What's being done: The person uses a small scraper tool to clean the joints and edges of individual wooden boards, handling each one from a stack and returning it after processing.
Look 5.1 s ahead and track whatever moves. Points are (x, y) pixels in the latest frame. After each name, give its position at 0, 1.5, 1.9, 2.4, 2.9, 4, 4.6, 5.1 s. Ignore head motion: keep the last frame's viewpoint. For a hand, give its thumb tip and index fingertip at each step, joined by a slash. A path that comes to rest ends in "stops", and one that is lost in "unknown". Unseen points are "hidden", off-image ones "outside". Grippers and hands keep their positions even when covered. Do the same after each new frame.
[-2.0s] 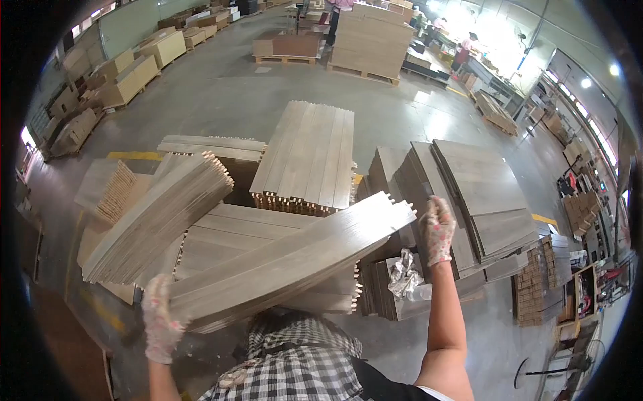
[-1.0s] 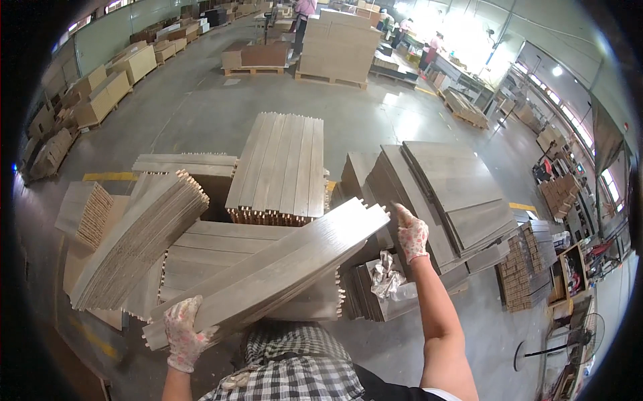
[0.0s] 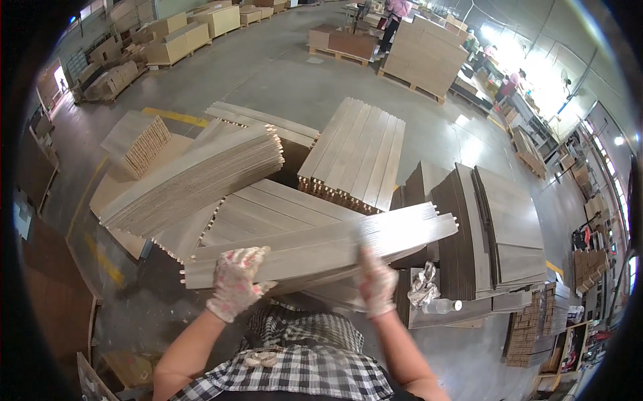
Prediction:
small metal scraper: (359, 237) (205, 268) (387, 231) (462, 209) (478, 204) (335, 249) (303, 250) (204, 283)
left hand: (273, 286)/(267, 248) (169, 267)/(162, 242) (236, 277)/(232, 245) (256, 287)/(252, 243) (261, 291)/(271, 265) (264, 296)/(258, 252) (208, 297)/(186, 254) (186, 287)/(175, 257)
right hand: (365, 265)/(363, 242) (222, 292)/(212, 271) (389, 248)/(393, 236) (464, 215)/(465, 211) (477, 214)/(473, 211) (351, 276)/(345, 255) (309, 280)/(310, 255) (222, 297)/(212, 278)

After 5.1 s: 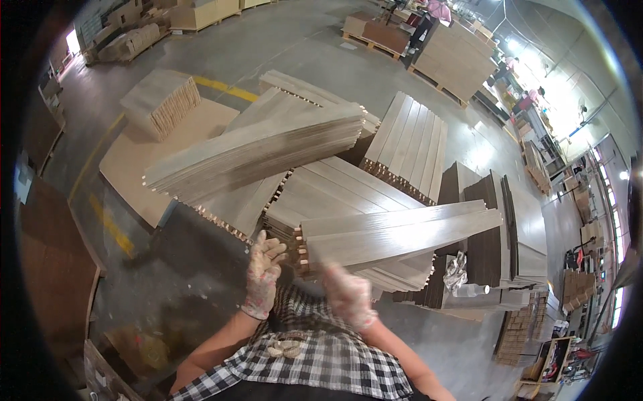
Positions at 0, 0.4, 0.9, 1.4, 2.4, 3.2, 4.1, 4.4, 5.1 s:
small metal scraper: (316, 260) (332, 246) (480, 217) (509, 217) (482, 292) (504, 225) (348, 245) (349, 247) (302, 265)
bunch of long grey wooden boards: (404, 231) (404, 231) (409, 227) (395, 230) (275, 189) (274, 182) stops
left hand: (278, 265)/(263, 230) (248, 247)/(228, 218) (392, 258)/(399, 234) (411, 247)/(415, 217) (259, 205)/(264, 191) (370, 268)/(363, 229) (330, 265)/(315, 224) (296, 252)/(289, 224) (242, 248)/(241, 228)
right hand: (337, 274)/(330, 254) (339, 266)/(340, 250) (482, 229)/(483, 223) (509, 226)/(509, 221) (484, 301)/(485, 296) (504, 228)/(506, 224) (371, 274)/(368, 254) (361, 271)/(364, 250) (320, 277)/(314, 260)

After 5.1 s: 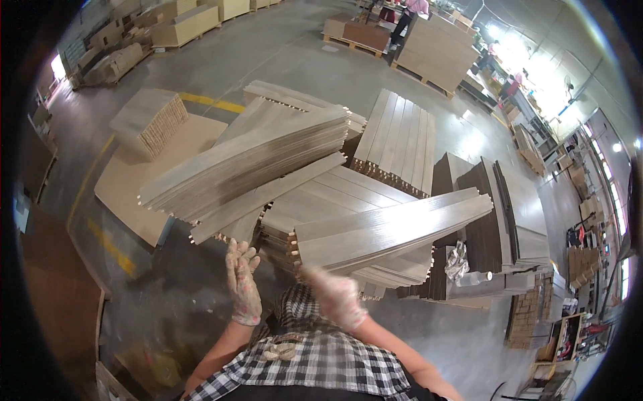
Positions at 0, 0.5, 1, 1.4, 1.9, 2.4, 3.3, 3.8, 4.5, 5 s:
small metal scraper: (297, 270) (327, 249) (354, 235) (325, 243) (378, 228) (457, 201) (455, 217) (449, 214) (441, 220) (334, 249)
left hand: (237, 259)/(234, 239) (298, 265)/(275, 231) (282, 267)/(271, 236) (275, 259)/(258, 230) (361, 246)/(352, 211) (385, 252)/(377, 218) (379, 257)/(389, 228) (391, 256)/(387, 223) (356, 265)/(337, 222) (310, 279)/(288, 239)
right hand: (317, 280)/(308, 264) (355, 268)/(350, 246) (355, 263)/(356, 239) (338, 267)/(339, 244) (399, 247)/(397, 229) (463, 219)/(465, 204) (458, 235)/(465, 219) (460, 233)/(461, 218) (442, 247)/(439, 226) (351, 278)/(347, 251)

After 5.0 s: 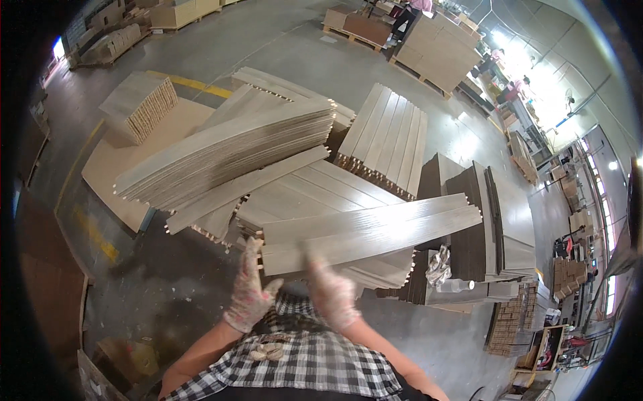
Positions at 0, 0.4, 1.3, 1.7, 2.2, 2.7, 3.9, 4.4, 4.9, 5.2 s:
small metal scraper: (304, 250) (255, 271) (477, 208) (485, 215) (464, 264) (452, 299) (356, 238) (362, 236) (297, 259) (310, 247)
bunch of long grey wooden boards: (374, 232) (374, 232) (383, 227) (371, 226) (240, 189) (244, 185) (238, 182) stops
left hand: (276, 281)/(252, 240) (221, 271)/(197, 241) (370, 261)/(375, 229) (366, 245)/(366, 208) (227, 209)/(223, 186) (230, 198)/(229, 183) (318, 275)/(309, 234) (227, 261)/(216, 232) (193, 256)/(189, 231) (275, 267)/(266, 235)
right hand: (320, 282)/(318, 253) (289, 290)/(270, 269) (478, 216)/(479, 212) (485, 224)/(487, 219) (465, 274)/(467, 267) (452, 308)/(454, 301) (375, 259)/(371, 243) (351, 266)/(355, 244) (311, 281)/(308, 259) (334, 273)/(331, 252)

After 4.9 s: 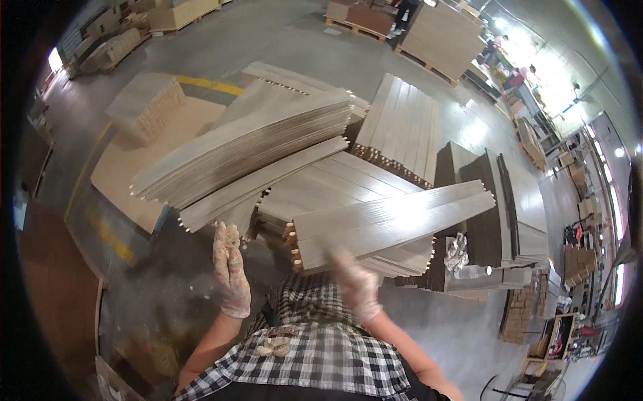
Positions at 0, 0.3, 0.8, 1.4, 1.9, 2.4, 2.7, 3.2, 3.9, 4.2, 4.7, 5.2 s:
small metal scraper: (328, 249) (340, 235) (498, 193) (506, 187) (492, 199) (482, 194) (420, 218) (424, 214) (357, 235) (337, 242) (327, 248) (300, 255)
left hand: (224, 252)/(217, 226) (309, 257)/(298, 226) (359, 255)/(361, 217) (362, 258)/(379, 229) (363, 259)/(373, 229) (363, 258)/(371, 220) (370, 262)/(367, 216) (323, 269)/(307, 233) (294, 274)/(280, 253) (294, 266)/(290, 262) (299, 264)/(294, 263) (298, 262)/(292, 261)
right hand: (342, 270)/(339, 248) (364, 261)/(361, 240) (496, 199)/(499, 193) (503, 198)/(505, 192) (487, 212)/(488, 201) (481, 208)/(485, 199) (424, 240)/(426, 220) (413, 242)/(414, 223) (353, 266)/(353, 244) (339, 268)/(336, 247) (332, 274)/(326, 251) (321, 281)/(311, 262)

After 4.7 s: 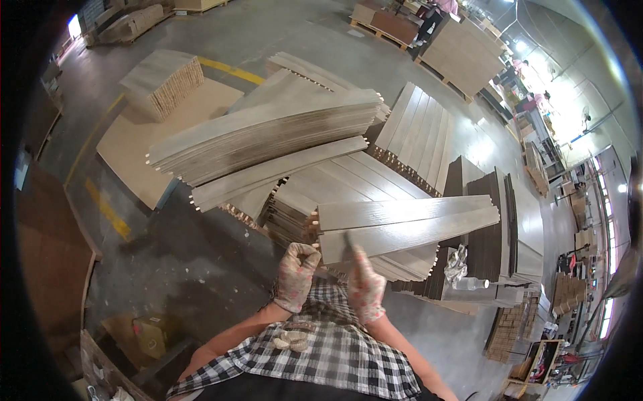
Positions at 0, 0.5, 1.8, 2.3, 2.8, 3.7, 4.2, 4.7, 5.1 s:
small metal scraper: (350, 241) (320, 244) (392, 235) (387, 238) (383, 242) (379, 238) (398, 236) (394, 242) (353, 239)
long grey wooden board: (414, 233) (415, 232) (430, 229) (418, 235) stops
left hand: (317, 254)/(313, 252) (317, 251)/(312, 250) (352, 249)/(355, 243) (344, 256)/(346, 251) (345, 255)/(348, 250) (347, 255)/(348, 249) (350, 254)/(349, 249) (348, 254)/(348, 250) (344, 253)/(346, 249)
right hand: (349, 268)/(349, 244) (337, 273)/(332, 253) (394, 259)/(400, 232) (384, 269)/(394, 240) (391, 262)/(393, 247) (376, 264)/(381, 240) (387, 262)/(396, 236) (382, 266)/(389, 244) (367, 263)/(374, 239)

